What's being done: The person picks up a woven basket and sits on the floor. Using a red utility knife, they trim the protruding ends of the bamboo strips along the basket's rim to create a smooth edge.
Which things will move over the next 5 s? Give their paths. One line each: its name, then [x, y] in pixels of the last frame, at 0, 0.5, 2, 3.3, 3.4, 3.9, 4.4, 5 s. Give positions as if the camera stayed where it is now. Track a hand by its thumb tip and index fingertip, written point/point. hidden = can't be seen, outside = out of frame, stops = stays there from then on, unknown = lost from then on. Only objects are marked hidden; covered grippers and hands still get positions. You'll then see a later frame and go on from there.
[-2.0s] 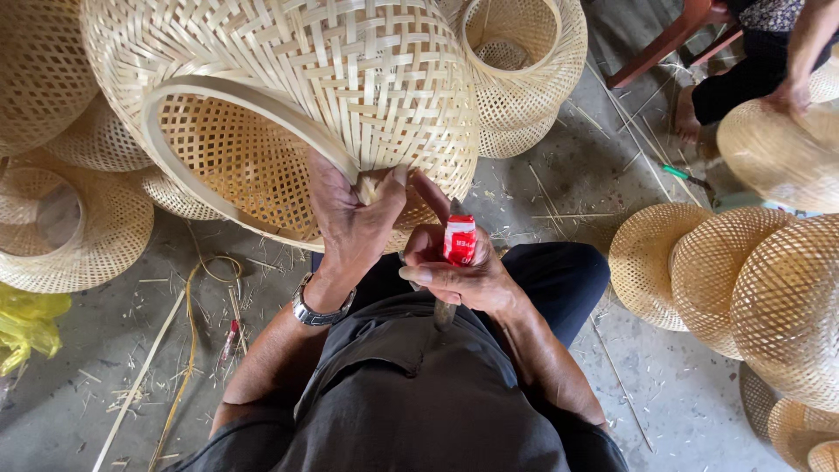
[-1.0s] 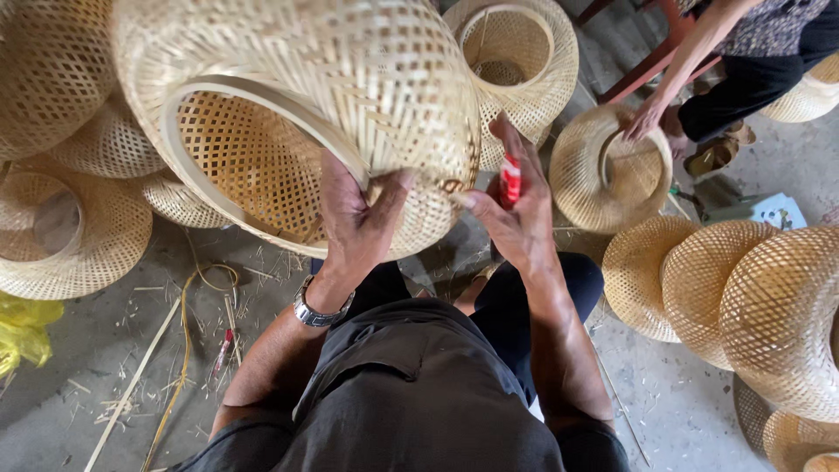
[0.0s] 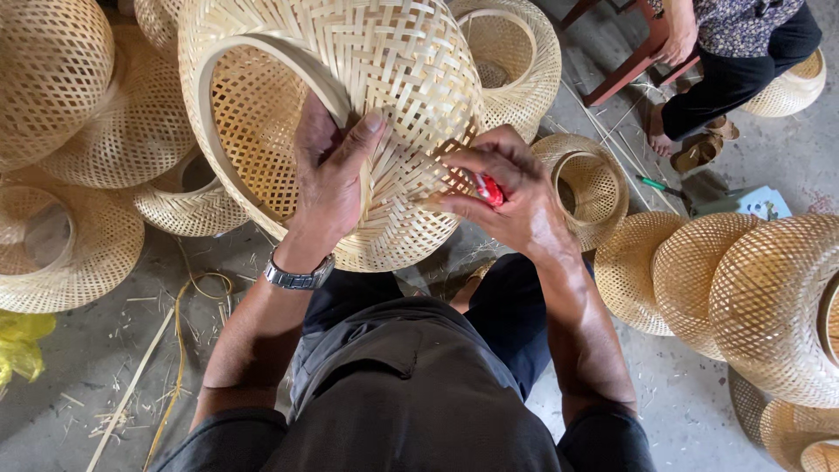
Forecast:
large woven bamboo basket: [330, 125] [333, 129] [309, 108] [304, 129] [306, 131] [301, 130] stops
red utility knife: [488, 189] [476, 189] [479, 183] [492, 220] [489, 209] [457, 211] [465, 203] [449, 194]
left hand: [375, 119]/[367, 95] [380, 124]/[368, 92] [391, 110]/[389, 87] [413, 182]/[389, 108] [413, 183]/[394, 115] [411, 180]/[407, 137] [409, 184]/[405, 137] [411, 187]/[406, 138]
right hand: [440, 210]/[451, 157] [437, 216]/[444, 167] [432, 200]/[490, 117] [502, 202]/[505, 178] [491, 212]/[496, 184] [452, 225]/[463, 190] [462, 215]/[466, 179] [454, 209]/[459, 168]

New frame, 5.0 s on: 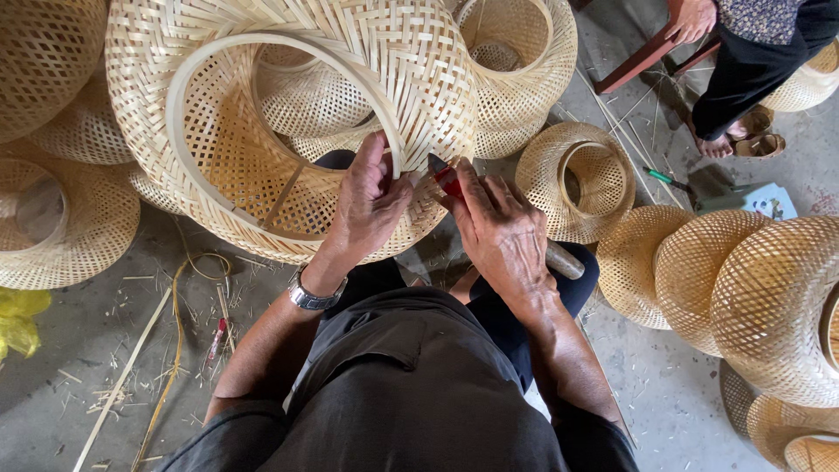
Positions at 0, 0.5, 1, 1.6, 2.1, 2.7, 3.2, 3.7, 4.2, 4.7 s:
large woven bamboo basket: [292, 115] [289, 114] [277, 116] [248, 130] [243, 130] [233, 131] [253, 127] [255, 119] [243, 120] [219, 134]
red utility knife: [452, 185] [445, 187] [440, 185] [426, 186] [420, 185] [422, 179] [425, 193] [417, 193] [411, 187] [426, 213]
left hand: [413, 177]/[409, 126] [416, 172]/[406, 120] [409, 171]/[404, 128] [401, 175]/[391, 128] [394, 174]/[386, 126] [388, 166]/[380, 138] [380, 157]/[387, 153] [383, 160]/[386, 149] [378, 155]/[381, 144] [362, 160]/[357, 144]
right hand: [457, 201]/[464, 158] [448, 204]/[455, 160] [446, 207]/[453, 167] [435, 209]/[439, 167] [431, 202]/[425, 163] [429, 193]/[426, 162] [421, 210]/[436, 153] [413, 201]/[428, 141] [409, 195]/[419, 131] [395, 183]/[387, 129]

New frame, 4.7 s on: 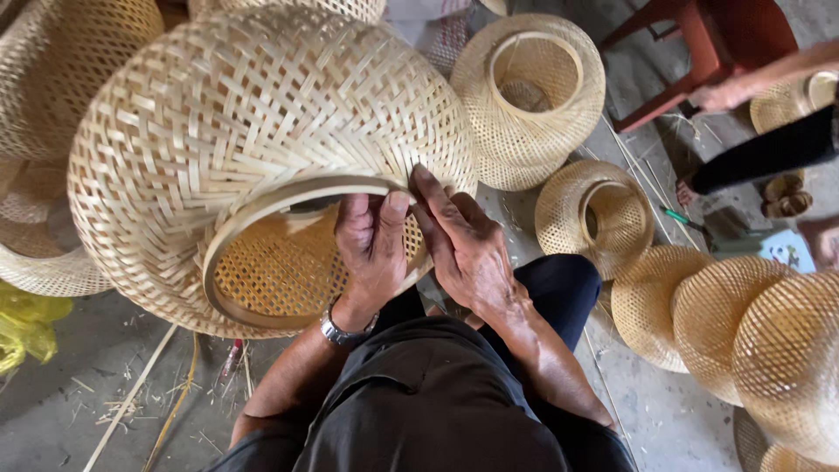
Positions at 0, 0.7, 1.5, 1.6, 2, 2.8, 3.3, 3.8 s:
large woven bamboo basket: [270, 168] [298, 140] [316, 146] [316, 147] [328, 148] [329, 152] [328, 150] [311, 147]
red utility knife: [455, 248] [475, 286] [451, 196] [459, 183] [495, 199] [466, 198] [470, 198] [463, 193]
left hand: [400, 197]/[395, 181] [391, 173]/[394, 152] [394, 162]/[401, 158] [392, 162]/[398, 171] [428, 188]/[407, 131] [439, 191]/[429, 145] [444, 196]/[437, 155] [432, 189]/[423, 142]
right hand: [428, 219]/[426, 170] [451, 205]/[442, 167] [450, 212]/[442, 151] [460, 188]/[457, 136] [488, 206]/[496, 170] [471, 222]/[475, 176] [481, 228]/[480, 184] [482, 218]/[477, 178]

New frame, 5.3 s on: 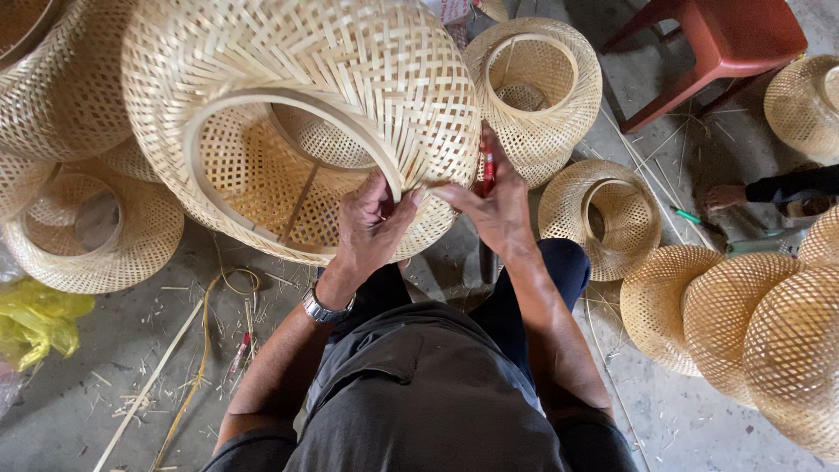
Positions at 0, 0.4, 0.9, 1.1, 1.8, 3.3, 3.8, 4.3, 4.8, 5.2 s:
large woven bamboo basket: [302, 125] [310, 132] [313, 133] [311, 132] [318, 139] [316, 141] [319, 145] [310, 143] [315, 148] [317, 149]
red utility knife: [485, 177] [478, 191] [477, 205] [480, 206] [462, 197] [485, 168] [484, 173] [503, 197] [451, 208] [432, 222]
left hand: [420, 192]/[414, 164] [405, 177]/[392, 169] [400, 187]/[387, 173] [402, 197]/[389, 174] [404, 198]/[394, 178] [398, 195]/[387, 189] [391, 189]/[388, 184] [404, 198]/[393, 169] [411, 198]/[400, 154] [421, 209]/[405, 166]
right hand: [436, 192]/[489, 122] [428, 206]/[479, 141] [423, 216]/[482, 149] [459, 204]/[490, 159] [453, 213]/[475, 139] [478, 172]/[486, 132] [475, 166]/[481, 130] [463, 187]/[476, 169] [439, 214]/[410, 180] [435, 224]/[405, 192]

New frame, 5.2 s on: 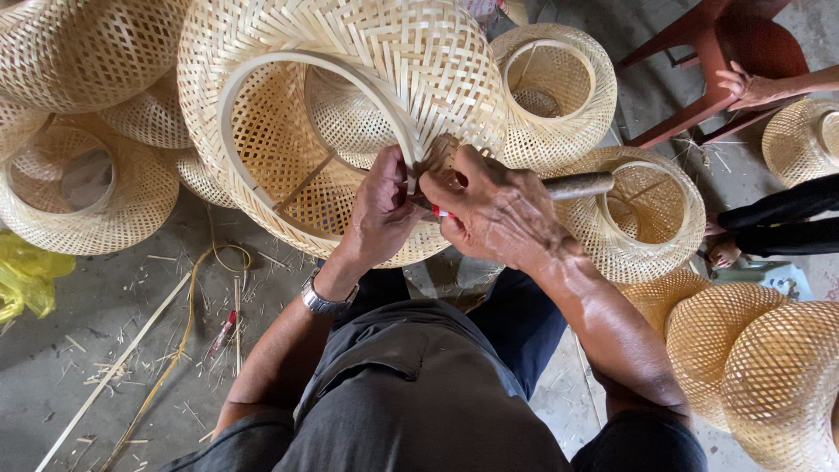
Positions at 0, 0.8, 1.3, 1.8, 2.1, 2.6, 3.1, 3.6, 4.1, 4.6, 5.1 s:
large woven bamboo basket: [341, 125] [341, 121] [346, 121] [328, 97] [330, 101] [348, 113] stops
red utility knife: [448, 210] [522, 175] [510, 192] [505, 186] [497, 155] [504, 172] [510, 188] [477, 171] [499, 178] [474, 210] [469, 170]
left hand: [438, 196]/[428, 150] [414, 166]/[410, 163] [336, 119]/[353, 105] [394, 128]/[383, 92] [405, 149]/[396, 106] [420, 166]/[382, 112] [418, 170]/[391, 119] [431, 183]/[397, 123] [430, 183]/[394, 124] [415, 182]/[389, 132] [428, 182]/[397, 125]
right hand: [451, 213]/[425, 177] [497, 160]/[516, 129] [467, 198]/[507, 134] [460, 181]/[510, 127] [437, 160]/[503, 96] [485, 177]/[519, 138] [505, 197]/[515, 156] [472, 185]/[492, 120] [469, 189]/[461, 134] [436, 211]/[434, 169] [468, 186]/[478, 123]

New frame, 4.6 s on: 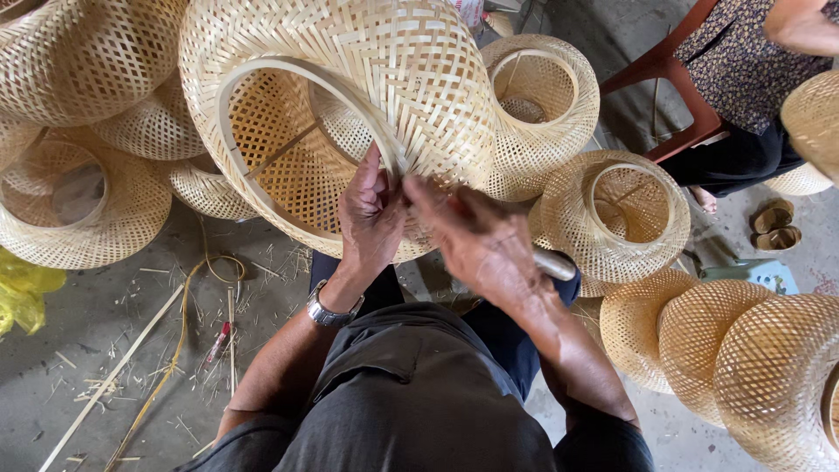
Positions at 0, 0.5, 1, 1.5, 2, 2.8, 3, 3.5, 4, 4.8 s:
red utility knife: [461, 210] [455, 170] [527, 229] [506, 263] [442, 182] [520, 214] [521, 210] hidden hidden [522, 175]
left hand: [405, 186]/[378, 138] [417, 184]/[385, 130] [415, 186]/[382, 132] [413, 181]/[381, 136] [422, 182]/[390, 127] [419, 185]/[388, 133] [418, 184]/[387, 133] [404, 176]/[377, 129] [404, 168]/[396, 137] [415, 181]/[394, 135]
right hand: [425, 211]/[421, 170] [456, 187]/[463, 125] [459, 191]/[449, 146] [419, 233]/[403, 196] [445, 193]/[445, 132] [440, 192]/[423, 141] [449, 188]/[424, 146] [516, 125]/[525, 85] [501, 151]/[500, 130] [477, 168]/[504, 138]

